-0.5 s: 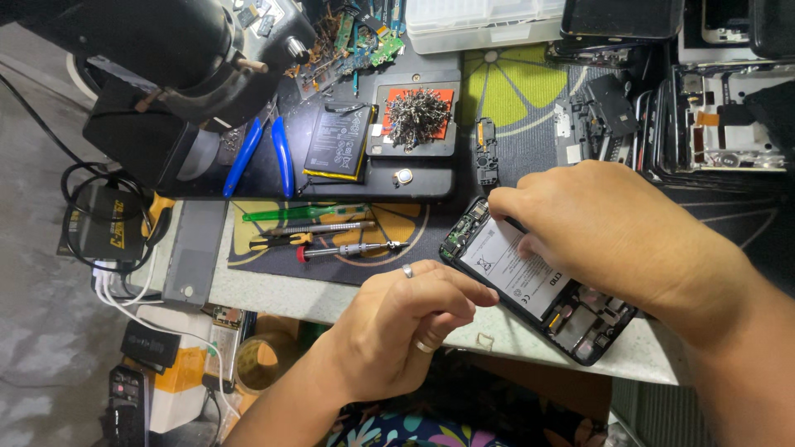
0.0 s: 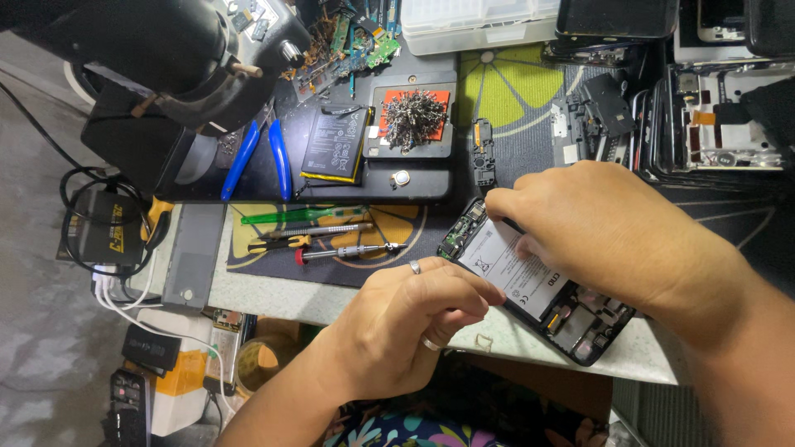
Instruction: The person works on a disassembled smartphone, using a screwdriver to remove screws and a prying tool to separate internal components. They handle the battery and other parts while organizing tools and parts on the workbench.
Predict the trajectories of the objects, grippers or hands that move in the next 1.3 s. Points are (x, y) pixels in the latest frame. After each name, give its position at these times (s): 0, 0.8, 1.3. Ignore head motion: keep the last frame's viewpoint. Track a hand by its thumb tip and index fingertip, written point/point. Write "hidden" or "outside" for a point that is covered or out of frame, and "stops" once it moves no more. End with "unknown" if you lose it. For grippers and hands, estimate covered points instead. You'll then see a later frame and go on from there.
left hand: (473, 307)/(471, 300) (508, 297)/(517, 281) (460, 377)/(445, 383)

